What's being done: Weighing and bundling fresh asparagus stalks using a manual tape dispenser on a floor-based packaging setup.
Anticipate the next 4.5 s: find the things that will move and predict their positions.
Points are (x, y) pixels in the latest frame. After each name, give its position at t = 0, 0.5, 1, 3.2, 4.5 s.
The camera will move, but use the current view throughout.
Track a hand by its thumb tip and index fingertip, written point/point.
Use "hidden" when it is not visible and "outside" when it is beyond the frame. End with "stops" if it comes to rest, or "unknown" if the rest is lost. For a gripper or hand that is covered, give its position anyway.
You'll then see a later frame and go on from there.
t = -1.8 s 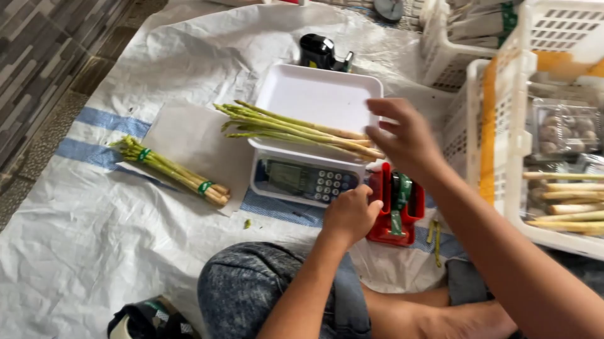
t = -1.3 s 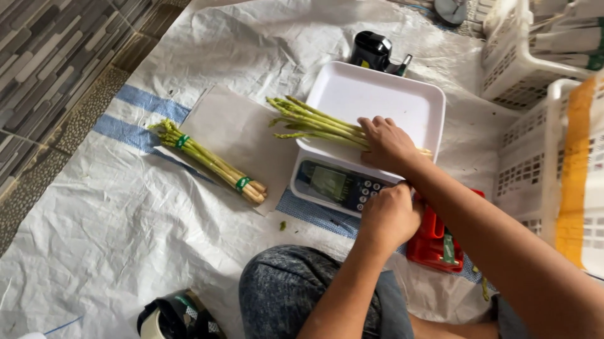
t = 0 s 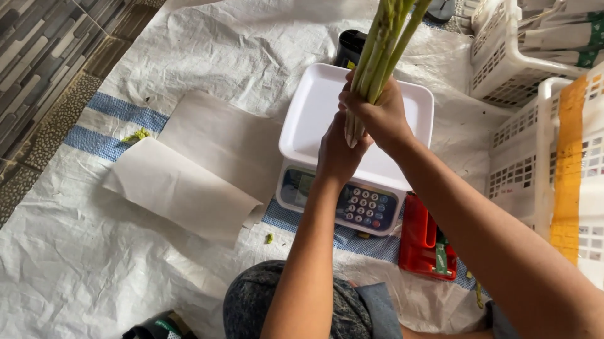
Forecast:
bunch of asparagus stalks: (379, 57) (388, 55) (490, 68) outside (524, 330)
left hand: (371, 136)/(359, 116) (376, 137)/(362, 118) (414, 166)/(401, 152) outside (413, 263)/(410, 251)
right hand: (341, 99)/(346, 80) (345, 103)/(349, 95) (411, 105)/(424, 96) unknown

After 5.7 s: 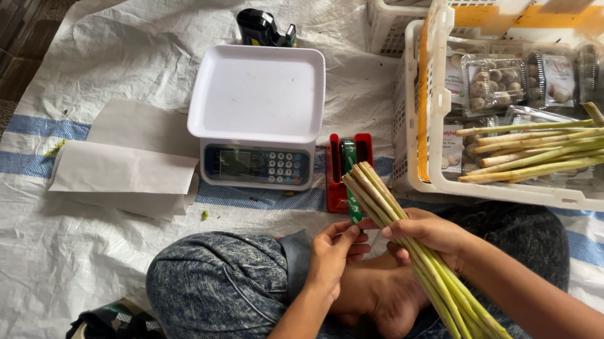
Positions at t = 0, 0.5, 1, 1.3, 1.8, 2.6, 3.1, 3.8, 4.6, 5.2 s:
bunch of asparagus stalks: (425, 259) (446, 258) (439, 245) (431, 236) (422, 225) (423, 225) (425, 226) (429, 231) (444, 262) (442, 267)
left hand: (356, 229)/(358, 228) (355, 230)/(357, 234) (343, 222)/(347, 226) (343, 221)/(346, 227) (342, 224)/(343, 230) (345, 236)/(347, 241) (346, 219)/(351, 221) (341, 231)/(347, 216) (361, 207)/(356, 219) (361, 208)/(363, 213)
right hand: (389, 234)/(365, 229) (411, 245)/(392, 235) (404, 243)/(392, 240) (390, 236)/(380, 235) (388, 227)/(375, 229) (387, 229)/(376, 230) (376, 228)/(385, 225) (384, 232)/(377, 233) (400, 270)/(394, 272) (401, 277)/(395, 277)

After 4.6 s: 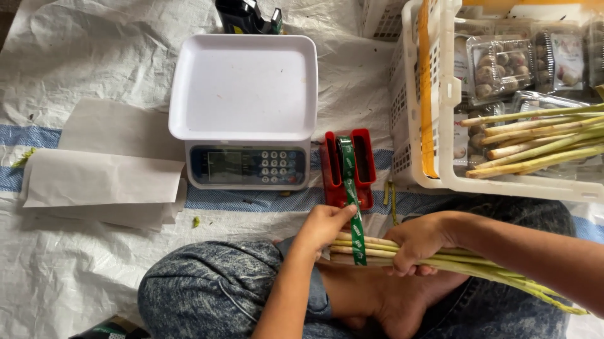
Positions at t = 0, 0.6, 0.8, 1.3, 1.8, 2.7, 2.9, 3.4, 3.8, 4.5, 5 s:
bunch of asparagus stalks: (448, 261) (445, 265) (447, 265) (446, 261) (448, 261) (496, 277) (507, 293) (496, 299) (485, 292) (485, 290) (468, 259)
left hand: (356, 207)/(352, 219) (357, 207)/(359, 211) (360, 208)/(360, 212) (355, 210)/(358, 217) (354, 216)/(354, 226) (385, 288)/(394, 258) (377, 300)/(389, 254) (376, 274)/(377, 271) (368, 266)/(369, 269) (378, 271)/(395, 253) (363, 230)/(376, 225)
right hand: (402, 273)/(395, 274) (403, 279)/(396, 278) (402, 278)/(395, 277) (404, 274)/(399, 274) (405, 271)/(407, 271) (433, 281)/(432, 272) (435, 285)/(439, 280) (431, 294)/(440, 282) (435, 286)/(425, 265) (461, 315)/(436, 280) (443, 268)/(415, 258)

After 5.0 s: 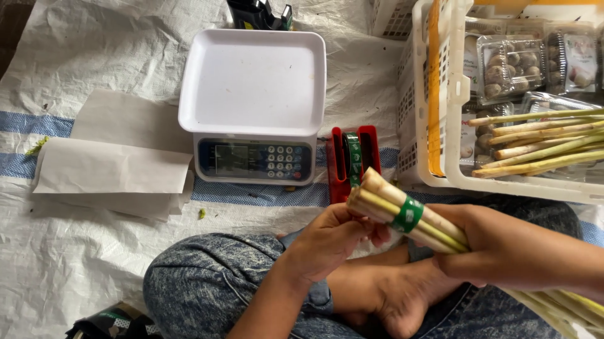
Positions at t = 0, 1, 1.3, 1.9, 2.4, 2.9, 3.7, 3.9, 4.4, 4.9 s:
bunch of asparagus stalks: (477, 259) (426, 245) (398, 185) (440, 240) (403, 239) (370, 248) (403, 212) (393, 218) (403, 224) (408, 235)
left hand: (373, 226)/(385, 221) (340, 203)/(350, 189) (401, 252)/(407, 205) (382, 226)/(363, 216) (390, 216)/(404, 202) (355, 196)/(337, 162) (332, 188)/(334, 187) (351, 217)/(356, 222) (350, 212)/(357, 216) (371, 239)/(379, 234)
right hand: (451, 268)/(422, 256) (391, 238)/(384, 227) (378, 190)/(369, 160) (501, 226)/(455, 209) (404, 264)/(387, 247) (373, 283)/(355, 253) (375, 209)/(377, 199) (365, 211)/(369, 207) (378, 210)/(376, 210) (404, 236)/(376, 225)

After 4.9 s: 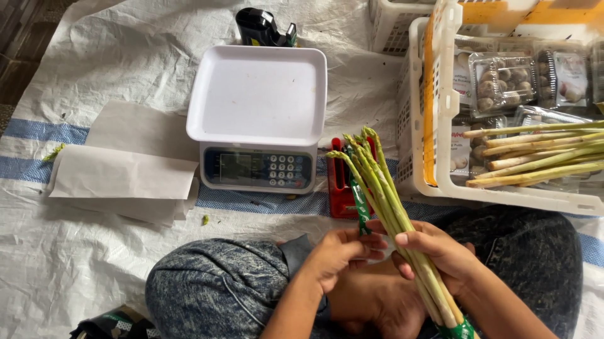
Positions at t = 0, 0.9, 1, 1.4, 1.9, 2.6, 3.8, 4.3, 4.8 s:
bunch of asparagus stalks: (404, 240) (440, 260) (425, 269) (406, 272) (460, 266) (461, 256) (418, 211) stops
left hand: (369, 243)/(377, 239) (358, 227)/(372, 231) (359, 224)/(374, 229) (360, 225)/(373, 231) (337, 203)/(352, 207) (339, 195)/(356, 202) (351, 216)/(368, 228) (355, 233)/(371, 247) (348, 234)/(360, 244)
right hand: (400, 240)/(374, 230) (436, 239)/(412, 239) (421, 254)/(400, 251) (409, 264)/(383, 251) (446, 272)/(427, 253) (393, 251)/(409, 244) (373, 225)/(377, 225) stops

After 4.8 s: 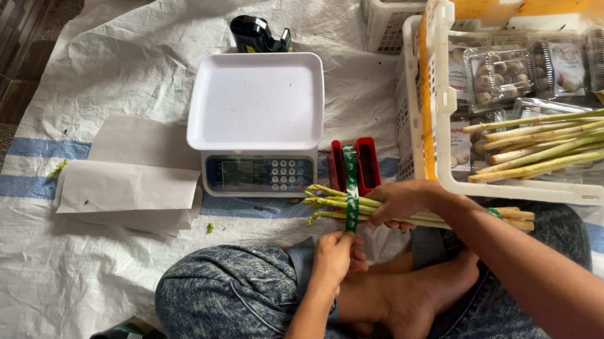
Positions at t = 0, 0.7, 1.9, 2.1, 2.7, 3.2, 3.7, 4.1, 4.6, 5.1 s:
bunch of asparagus stalks: (418, 212) (410, 215) (432, 240) (431, 242) (430, 245) (443, 242) (470, 267) (466, 293) (468, 302) (466, 300)
left hand: (350, 235)/(362, 245) (350, 213)/(358, 220) (350, 213)/(353, 216) (358, 213)/(355, 222) (361, 213)/(361, 221) (369, 225)/(367, 223) (380, 260)/(384, 253) (376, 274)/(382, 267) (378, 291)/(380, 281) (380, 305)/(382, 286)
right hand: (375, 230)/(381, 227) (371, 226)/(375, 223) (387, 259)/(395, 257) (387, 261)/(394, 259) (385, 264)/(392, 262) (398, 263)/(401, 259) (420, 260)/(426, 255) (421, 276)/(424, 275) (424, 290)/(426, 292) (422, 292)/(426, 290)

